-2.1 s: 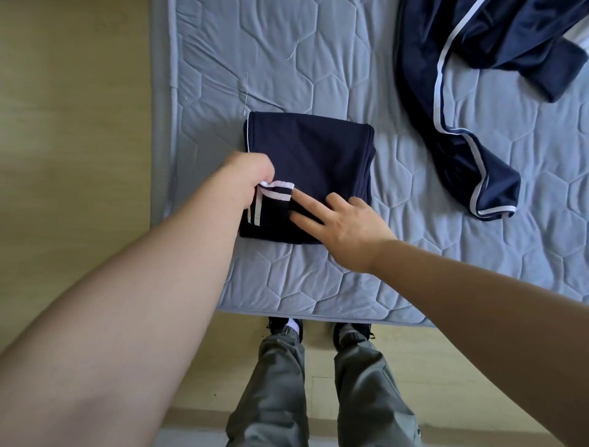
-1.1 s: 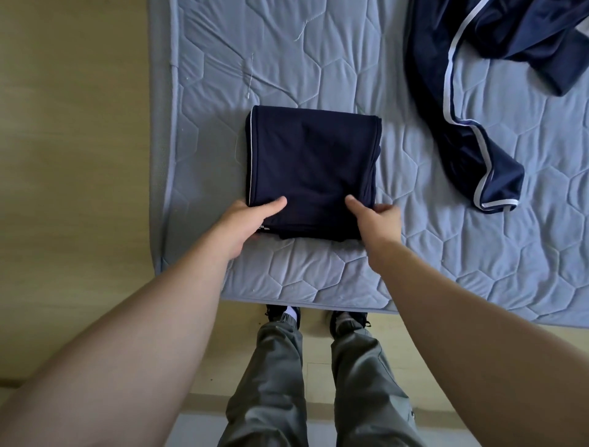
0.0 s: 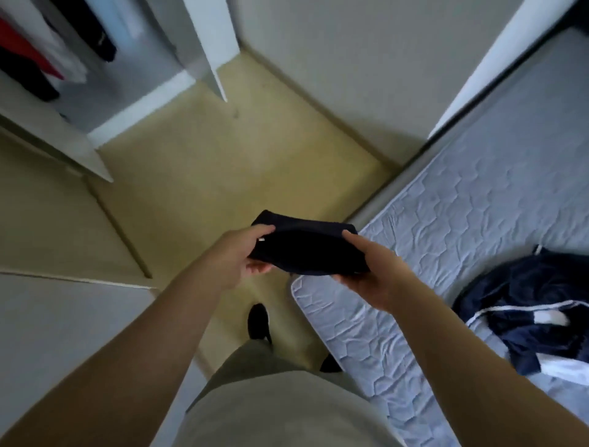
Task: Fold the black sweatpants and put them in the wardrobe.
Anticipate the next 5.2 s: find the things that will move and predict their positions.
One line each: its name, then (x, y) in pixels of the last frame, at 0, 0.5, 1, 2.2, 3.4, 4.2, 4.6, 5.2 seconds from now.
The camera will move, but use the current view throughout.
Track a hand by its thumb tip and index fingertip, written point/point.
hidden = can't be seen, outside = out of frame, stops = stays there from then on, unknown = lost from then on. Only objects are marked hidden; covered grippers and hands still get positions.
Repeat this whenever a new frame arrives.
dark sweatpants with white side stripes: (306, 245) (12, 97) outside outside outside outside hidden hidden
left hand: (276, 230)/(273, 238) (19, 116)/(36, 128) outside outside outside outside outside outside
right hand: (339, 235)/(338, 244) (83, 85)/(95, 102) outside outside outside outside outside outside

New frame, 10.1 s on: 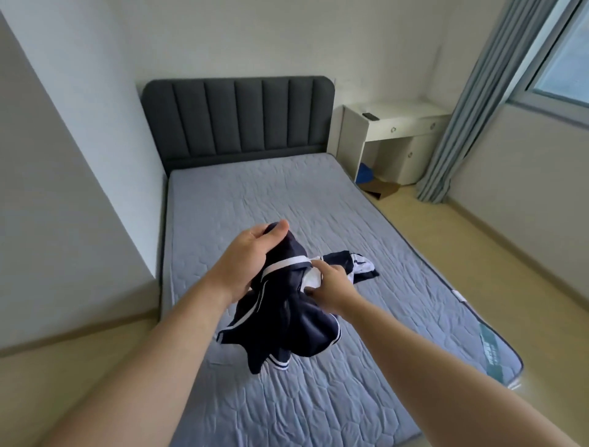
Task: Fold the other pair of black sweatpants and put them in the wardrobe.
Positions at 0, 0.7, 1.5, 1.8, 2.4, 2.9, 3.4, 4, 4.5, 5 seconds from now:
dark sweatpants with double white stripes: (281, 304) (263, 284) (296, 303) (284, 282) (249, 301) (280, 272) (280, 231) (276, 245) (278, 261) (270, 276)
left hand: (289, 222)/(294, 243) (211, 213)/(199, 213) (280, 314)/(286, 269) (255, 242)/(251, 239) (254, 219)/(254, 213) (230, 244)/(225, 242) (203, 126)/(208, 123) (205, 136)/(203, 131) (211, 142)/(212, 143) (252, 174)/(258, 167)
right hand: (302, 290)/(308, 259) (276, 281)/(290, 291) (287, 199)/(286, 210) (309, 205)/(310, 208) (261, 217)/(257, 207) (310, 159)/(307, 166) (353, 117)/(353, 125) (346, 133)/(348, 136) (346, 195)/(312, 178) (282, 214)/(294, 221)

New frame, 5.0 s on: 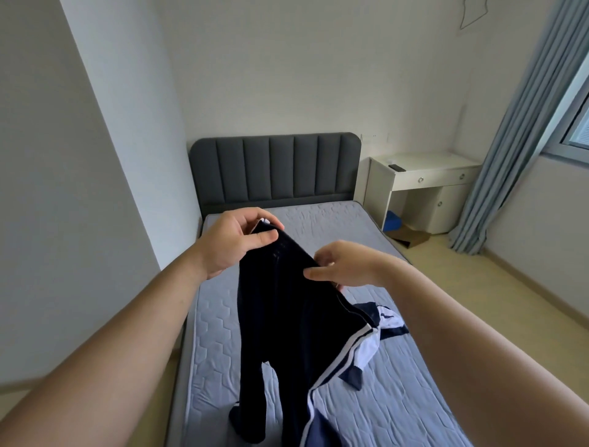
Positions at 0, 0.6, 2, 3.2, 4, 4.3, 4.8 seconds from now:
dark sweatpants with double white stripes: (290, 327) (285, 333) (274, 291) (275, 271) (253, 248) (238, 192) (247, 308)
left hand: (276, 234)/(281, 228) (250, 220)/(243, 212) (268, 175)/(263, 172) (246, 198)/(257, 207) (223, 170)/(225, 162) (223, 157)/(217, 149) (233, 346)/(228, 339)
right hand: (301, 271)/(313, 277) (312, 253)/(288, 269) (293, 176)/(312, 177) (290, 187)/(275, 197) (255, 162)/(256, 165) (254, 156)/(252, 151) (258, 333)/(259, 336)

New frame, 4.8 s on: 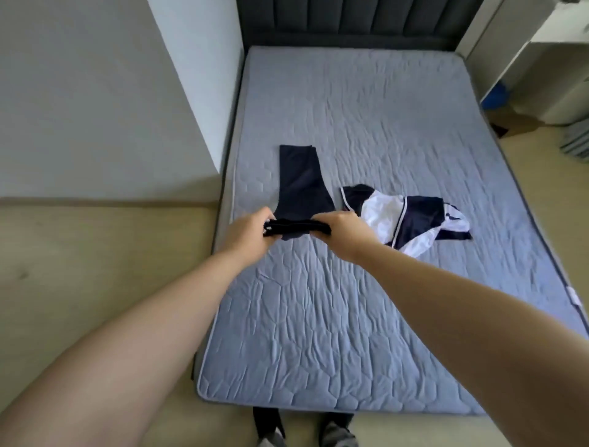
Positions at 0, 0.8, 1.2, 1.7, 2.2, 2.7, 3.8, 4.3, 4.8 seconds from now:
dark sweatpants with double white stripes: (302, 194) (292, 291) (283, 370) (286, 336) (293, 325) (294, 319) (296, 303) (298, 300) (296, 318)
left hand: (279, 236)/(273, 226) (270, 406)/(275, 400) outside (279, 317)/(273, 317) (288, 264)/(279, 265) (292, 261)/(285, 260) (294, 255)/(290, 242) (317, 300)/(287, 282) (280, 298)/(282, 297)
right hand: (313, 230)/(314, 232) (315, 412)/(309, 407) outside/(297, 440) (300, 319)/(304, 313) (305, 270)/(312, 264) (311, 266)/(313, 262) (312, 254)/(312, 243) (307, 260)/(306, 253) (309, 301)/(305, 291)

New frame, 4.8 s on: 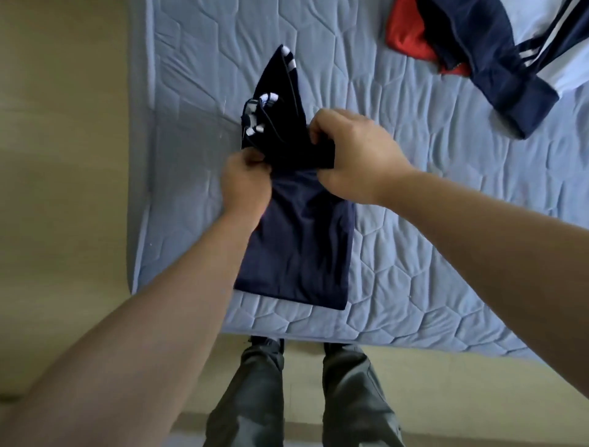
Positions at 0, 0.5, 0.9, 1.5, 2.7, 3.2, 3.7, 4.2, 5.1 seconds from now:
dark sweatpants with double white stripes: (294, 207) (291, 228) (289, 237) (290, 241) hidden hidden hidden hidden hidden
left hand: (261, 161)/(268, 160) (267, 251)/(265, 250) (262, 277)/(248, 267) (260, 272)/(219, 267) unknown
right hand: (326, 171)/(317, 145) (310, 288)/(291, 269) (303, 307)/(282, 277) (308, 290)/(316, 318) unknown

